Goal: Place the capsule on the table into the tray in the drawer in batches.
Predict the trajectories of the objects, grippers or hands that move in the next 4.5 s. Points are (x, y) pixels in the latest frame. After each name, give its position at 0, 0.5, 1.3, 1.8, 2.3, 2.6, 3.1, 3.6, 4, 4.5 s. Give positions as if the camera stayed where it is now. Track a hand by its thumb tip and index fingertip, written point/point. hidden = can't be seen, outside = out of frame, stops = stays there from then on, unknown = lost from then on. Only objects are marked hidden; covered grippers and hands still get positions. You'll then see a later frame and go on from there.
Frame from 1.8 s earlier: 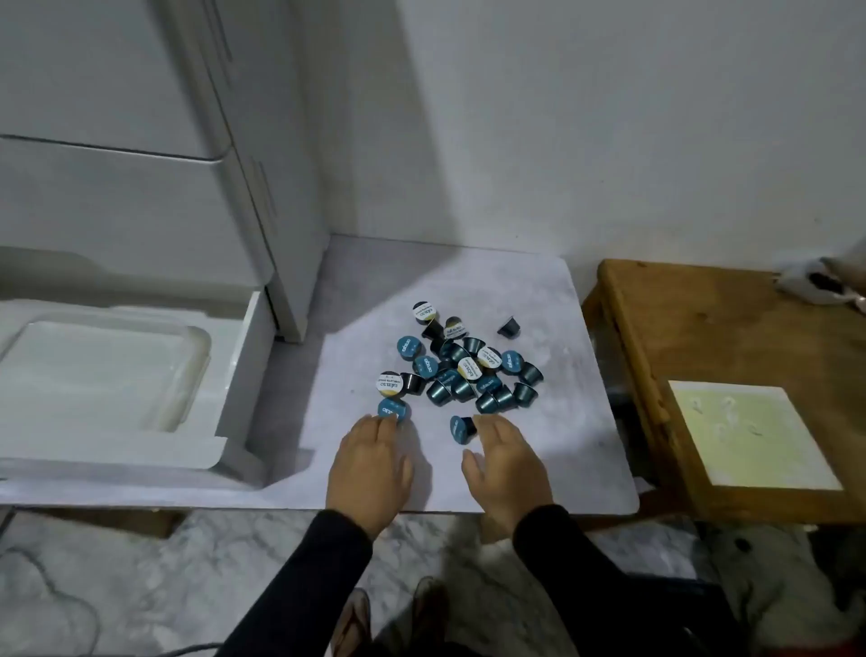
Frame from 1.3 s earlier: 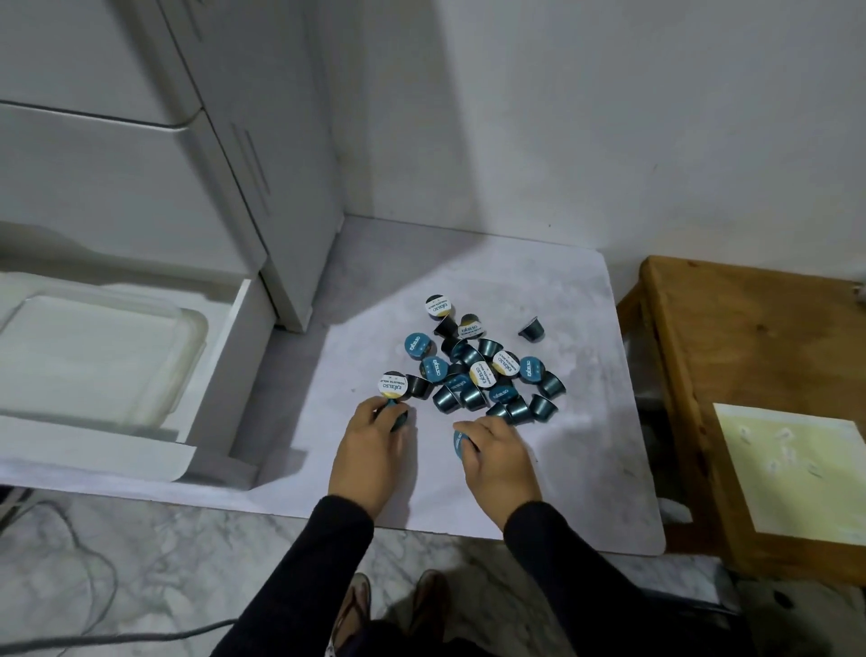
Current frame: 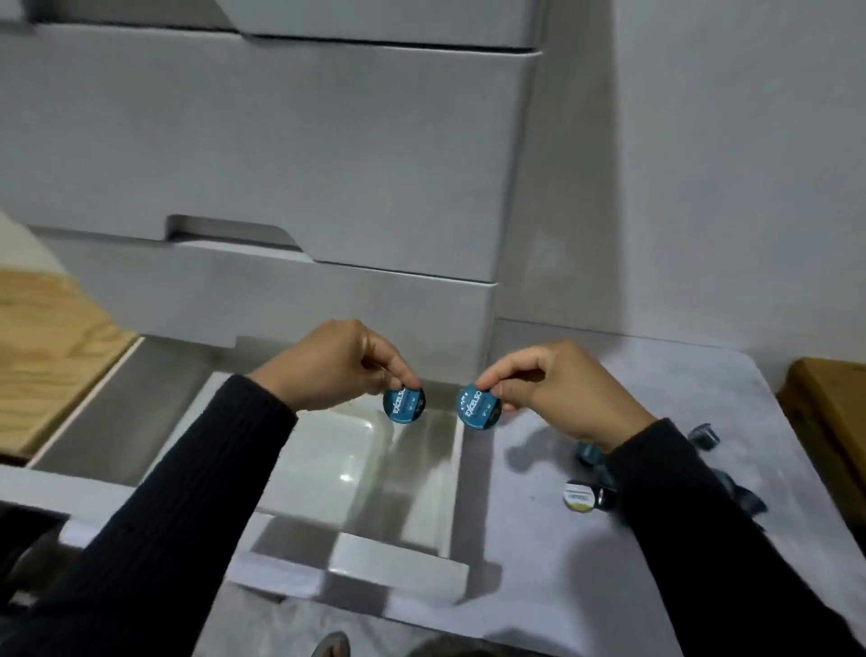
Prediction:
blue-lidded coffee capsule: (403, 404) (205, 458) (192, 481) stops
blue-lidded coffee capsule: (478, 406) (248, 454) (224, 485) (217, 488) stops
blue-lidded coffee capsule: (605, 500) (605, 500) (605, 500) (605, 500) (605, 500) (605, 500) (605, 500) (605, 500) (595, 495) (590, 483)
left hand: (396, 384)/(419, 385) (209, 436)/(223, 449) (194, 443)/(198, 463) (199, 445)/(213, 451) (198, 410)/(207, 374) (237, 419)/(241, 372) (513, 473)/(500, 430) (584, 502)/(574, 484) (569, 508)/(582, 483) (561, 487)/(575, 480)
right hand: (497, 390)/(478, 390) (270, 440)/(253, 440) (241, 475)/(238, 471) (226, 458)/(223, 460) (230, 436)/(254, 410) (249, 434)/(283, 406) (561, 483)/(575, 446) (610, 524)/(610, 497) (602, 515)/(596, 500) (608, 484)/(601, 476)

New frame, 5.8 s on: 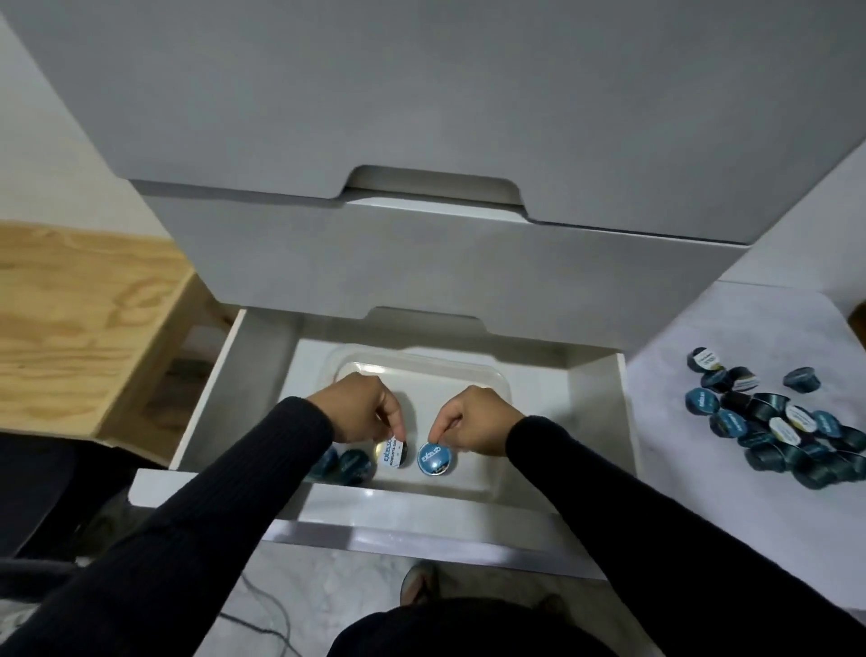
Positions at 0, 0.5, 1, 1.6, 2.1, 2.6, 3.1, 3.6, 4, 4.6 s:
white-lidded coffee capsule: (391, 452) (382, 471) stops
blue-lidded coffee capsule: (434, 459) (420, 470) (415, 475) stops
white-lidded coffee capsule: (765, 456) (765, 456) (765, 456) (765, 456) (765, 456) (765, 456) (765, 456) (769, 462) (772, 466) (778, 473)
left hand: (387, 433)/(403, 441) (378, 451)/(391, 456) (393, 432)/(401, 424) (384, 433)/(408, 408) (399, 443)/(401, 414) (471, 420)/(446, 358) (711, 436)/(680, 367) (839, 485)/(826, 438) (800, 472)/(785, 461) (776, 477)/(800, 476)
right hand: (447, 437)/(430, 442) (437, 449)/(417, 455) (415, 448)/(410, 437) (431, 442)/(430, 428) (430, 449)/(427, 423) (491, 443)/(502, 395) (705, 488)/(736, 426) (864, 497)/outside (819, 509)/(816, 477) (822, 489)/(807, 478)

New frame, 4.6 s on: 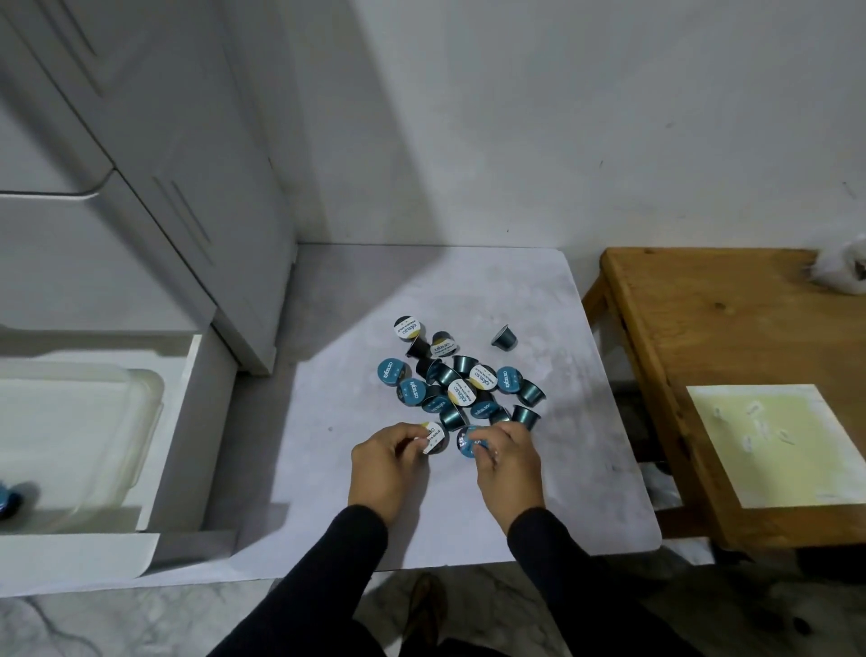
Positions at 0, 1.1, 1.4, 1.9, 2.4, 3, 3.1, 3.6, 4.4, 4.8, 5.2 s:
white-lidded coffee capsule: (432, 436) outside outside (17, 504) stops
blue-lidded coffee capsule: (470, 442) (31, 438) (44, 463) (46, 496) (61, 499) stops
blue-lidded coffee capsule: (499, 416) (499, 416) (499, 416) (499, 416) (499, 416) (499, 416) (499, 416) (499, 416) (499, 416) (489, 424) (485, 432)
left hand: (422, 440)/(436, 437) outside outside (2, 485)/(13, 486) outside/(19, 397) outside (8, 394)/outside (296, 412)/(269, 352) (418, 486)/(418, 435) (460, 428)/(458, 419) (440, 426)/(438, 422)
right hand: (479, 445)/(469, 437) (36, 409)/(5, 415) (39, 438)/(20, 447) (57, 463)/(17, 475) (22, 456)/(55, 406) (40, 417)/(105, 372) (56, 414)/(127, 370) (358, 386)/(386, 346) (496, 483)/(501, 443) (496, 444)/(490, 428) (483, 445)/(483, 430)

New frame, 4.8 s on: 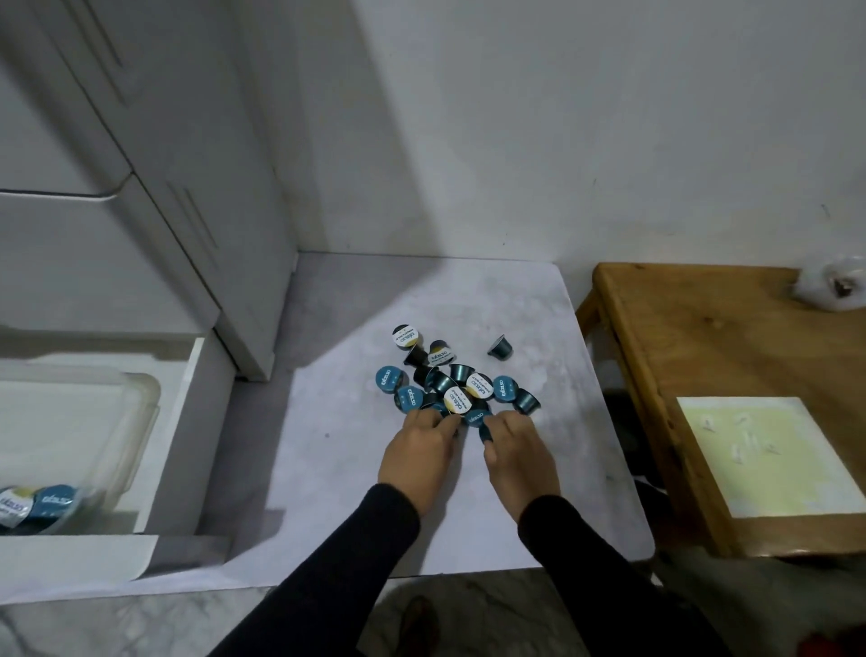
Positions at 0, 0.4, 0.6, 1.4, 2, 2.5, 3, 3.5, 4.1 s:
blue-lidded coffee capsule: (446, 427) (442, 428) (444, 431) (358, 371) outside outside outside stops
blue-lidded coffee capsule: (486, 432) (482, 441) (482, 441) (413, 356) (4, 406) outside outside stops
left hand: (457, 436)/(456, 427) (438, 434)/(436, 430) (434, 428)/(437, 423) (337, 361)/(349, 356) outside outside outside outside outside
right hand: (493, 453)/(487, 437) (480, 453)/(480, 438) (487, 451)/(483, 437) (433, 355)/(420, 345) (12, 390)/outside outside outside outside outside

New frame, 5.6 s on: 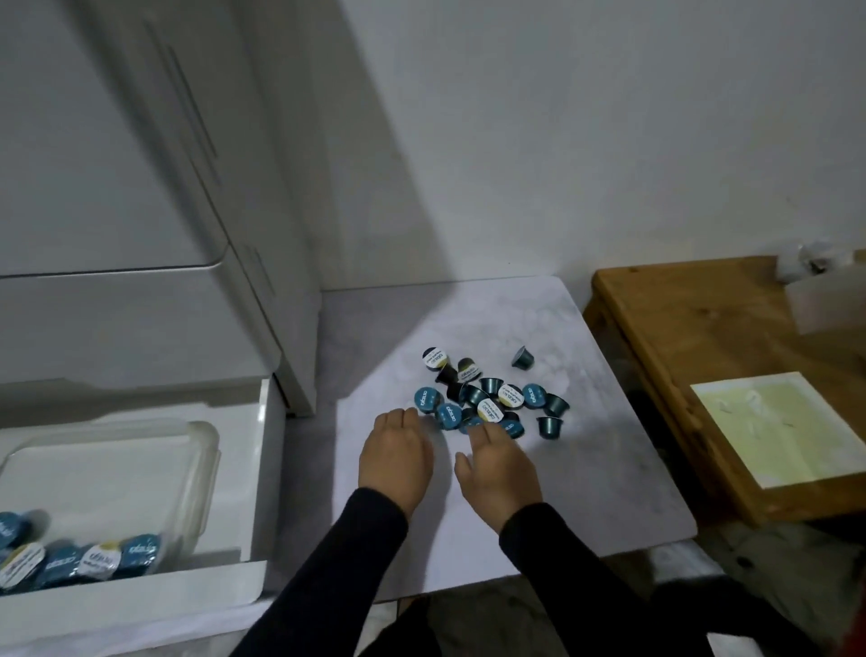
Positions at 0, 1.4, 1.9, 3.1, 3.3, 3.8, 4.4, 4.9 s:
blue-lidded coffee capsule: (428, 400) (423, 406) (384, 396) (33, 528) stops
blue-lidded coffee capsule: (448, 416) (439, 429) (430, 392) (71, 519) (71, 524) stops
left hand: (421, 469)/(417, 445) (405, 407)/(421, 397) (362, 382)/(387, 379) (6, 505)/(33, 514) (3, 503)/(24, 519) (27, 494)/(52, 481) outside (252, 479)/(231, 437)
right hand: (457, 465)/(466, 442) (456, 428)/(445, 426) (450, 384)/(432, 380) (88, 498)/(42, 511) (88, 502)/(50, 511) (64, 486)/(78, 474) (19, 512)/(59, 469) (258, 480)/(292, 447)

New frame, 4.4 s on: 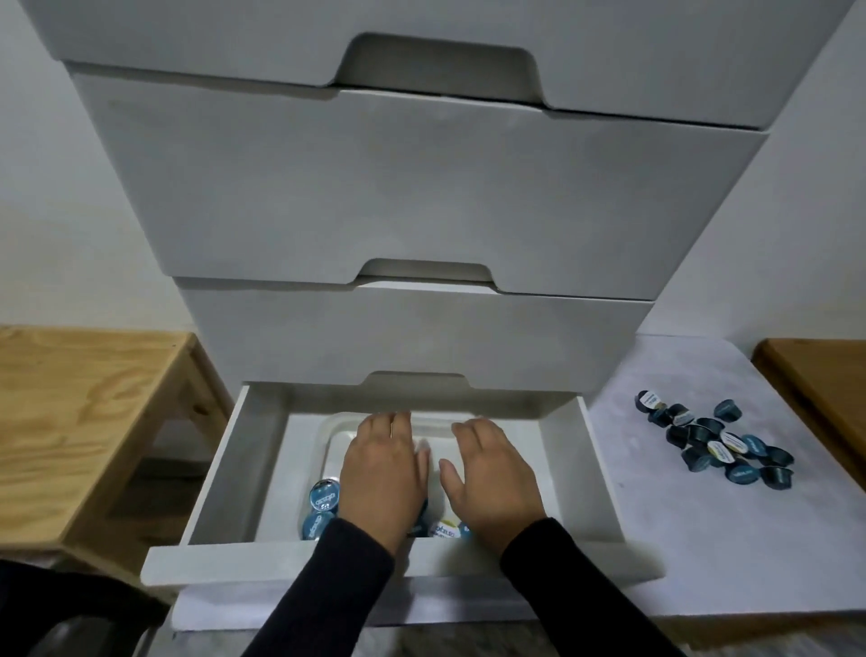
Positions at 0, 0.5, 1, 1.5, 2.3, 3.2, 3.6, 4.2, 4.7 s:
blue-lidded coffee capsule: (695, 458) (695, 458) (695, 458) (695, 458) (695, 447) (716, 425) (579, 436) (442, 495) (446, 502)
blue-lidded coffee capsule: (741, 471) (741, 471) (741, 471) (741, 471) (734, 482) (769, 429) (623, 442) (471, 488) (472, 497)
left hand: (422, 445)/(404, 417) (643, 473)/(623, 436) (775, 515)/(748, 476) (738, 466)/(735, 451) (702, 449)/(704, 446) (709, 410)/(732, 410) (572, 419)/(598, 422) (426, 475)/(449, 482) (436, 474)/(457, 482)
right hand: (443, 476)/(453, 447) (677, 472)/(667, 452) (807, 529)/(805, 494) (780, 497)/(762, 473) (754, 476)/(735, 465) (792, 423)/(782, 415) (640, 425)/(626, 422) (481, 464)/(462, 473) (486, 469)/(466, 482)

